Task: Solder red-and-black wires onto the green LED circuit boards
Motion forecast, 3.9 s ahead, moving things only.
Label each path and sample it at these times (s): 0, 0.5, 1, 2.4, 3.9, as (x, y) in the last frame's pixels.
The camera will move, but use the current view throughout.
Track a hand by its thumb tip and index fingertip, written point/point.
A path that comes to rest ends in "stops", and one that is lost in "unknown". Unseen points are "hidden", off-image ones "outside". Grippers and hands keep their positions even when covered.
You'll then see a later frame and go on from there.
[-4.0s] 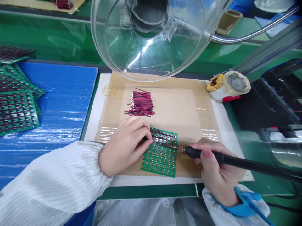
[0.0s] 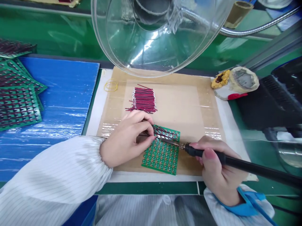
black soldering iron: (223, 159) (243, 159) (197, 157) (230, 156) hidden
left hand: (154, 135)/(152, 138) (153, 135)/(152, 138) (137, 114)/(141, 114) (153, 135)/(152, 137) (150, 107)/(149, 106)
right hand: (201, 149)/(193, 148) (233, 151)/(216, 143) (170, 162)/(177, 134) (208, 146)/(200, 144) unknown

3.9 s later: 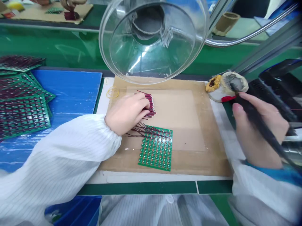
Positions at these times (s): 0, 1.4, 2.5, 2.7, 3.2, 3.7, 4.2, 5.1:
black soldering iron: hidden (222, 154) (230, 155) (237, 156) (240, 155) (241, 156) (245, 157) (227, 156)
left hand: (149, 111)/(148, 110) (155, 138)/(155, 141) (155, 137)/(154, 140) (156, 129)/(153, 129) (148, 110)/(150, 109) (152, 132)/(158, 128) (151, 138)/(162, 135) (159, 138)/(157, 140)

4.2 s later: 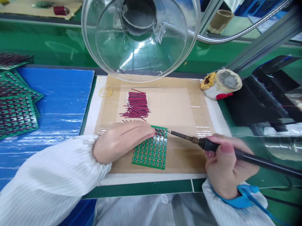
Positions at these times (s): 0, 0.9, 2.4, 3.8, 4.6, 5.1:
black soldering iron: (237, 154) (220, 153) (235, 153) (225, 154) (223, 153) (238, 157)
left hand: (144, 137)/(156, 134) (153, 137)/(151, 139) (146, 114)/(145, 114) (157, 138)/(156, 140) (158, 136)/(155, 140) (158, 133)/(153, 135)
right hand: (221, 141)/(211, 140) (199, 146)/(193, 144) (220, 142)/(209, 141) (202, 146)/(197, 144) (202, 146)/(198, 143) (225, 145)/(213, 145)

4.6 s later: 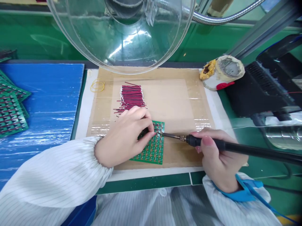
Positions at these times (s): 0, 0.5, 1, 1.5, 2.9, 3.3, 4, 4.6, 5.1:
black soldering iron: (223, 146) (239, 149) (233, 148) (222, 146) (237, 147) (240, 150) (230, 149) (229, 151) (223, 155)
left hand: (154, 131)/(151, 135) (154, 128)/(150, 130) (154, 128)/(153, 128) (153, 131)/(152, 134) (146, 118)/(149, 116) (154, 132)/(160, 128) (157, 133)/(156, 136) (157, 133)/(155, 136) (142, 107)/(140, 107)
right hand: (201, 139)/(196, 137) (225, 138)/(212, 137) (211, 137)/(203, 138) (199, 139)/(194, 136) (222, 135)/(209, 137) (220, 138)/(211, 140) (207, 139)/(200, 139) (209, 140)/(202, 140) (182, 146)/(191, 122)

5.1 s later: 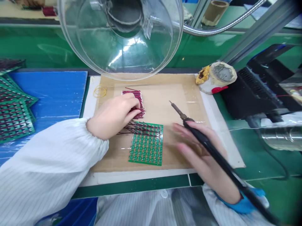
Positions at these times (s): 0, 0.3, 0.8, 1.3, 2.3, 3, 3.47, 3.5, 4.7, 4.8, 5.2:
black soldering iron: (216, 155) (184, 158) (210, 153) (225, 144) (197, 152) (197, 151) hidden hidden (213, 150) (211, 152) (205, 155)
green LED circuit board: (147, 143) (149, 144) (157, 147) stops
left hand: (141, 111)/(139, 111) (140, 110)/(140, 109) (138, 114)/(141, 113) (134, 123)/(140, 118) (139, 139)/(139, 142) (139, 138)/(139, 141) (138, 128)/(139, 128) (138, 124)/(139, 123) (141, 144)/(144, 143) (142, 143)/(144, 143) (141, 141)/(141, 143)
right hand: (179, 147)/(187, 124) (158, 161)/(165, 124) (179, 147)/(187, 124) (205, 134)/(204, 126) (178, 146)/(173, 144) (179, 145)/(174, 143) unknown

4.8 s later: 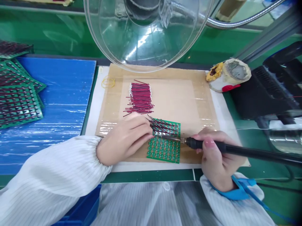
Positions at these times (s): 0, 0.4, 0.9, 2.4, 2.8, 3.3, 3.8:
black soldering iron: (223, 148) (217, 150) (221, 151) (245, 150) (242, 154) (224, 151) (223, 149)
left hand: (151, 136)/(152, 136) (149, 134)/(149, 135) (148, 133)/(148, 135) (149, 108)/(149, 107) (154, 133)/(159, 132) (154, 134)/(154, 135) (154, 134)/(153, 135)
right hand: (202, 139)/(196, 140) (195, 142)/(191, 140) (198, 141)/(193, 140) (231, 138)/(218, 139) (223, 141)/(212, 143) (201, 142)/(197, 142) (202, 140)/(198, 140)

